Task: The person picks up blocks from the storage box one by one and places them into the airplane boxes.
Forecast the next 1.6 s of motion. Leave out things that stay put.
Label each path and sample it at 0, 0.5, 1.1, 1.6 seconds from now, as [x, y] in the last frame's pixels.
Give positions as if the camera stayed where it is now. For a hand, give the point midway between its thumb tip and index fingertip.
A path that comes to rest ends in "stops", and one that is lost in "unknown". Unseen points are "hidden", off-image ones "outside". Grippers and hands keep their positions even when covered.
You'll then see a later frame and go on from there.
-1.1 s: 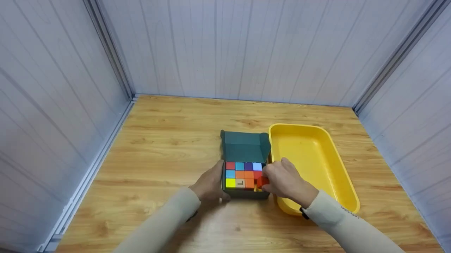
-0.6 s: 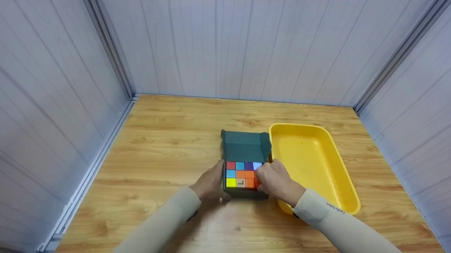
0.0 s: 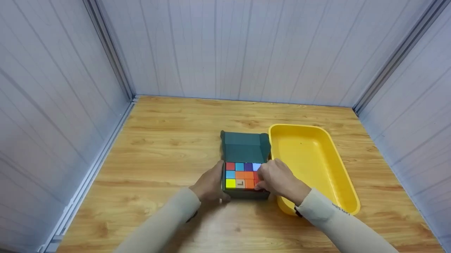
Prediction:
right hand: [256, 185] [262, 184] [274, 178] [283, 176]

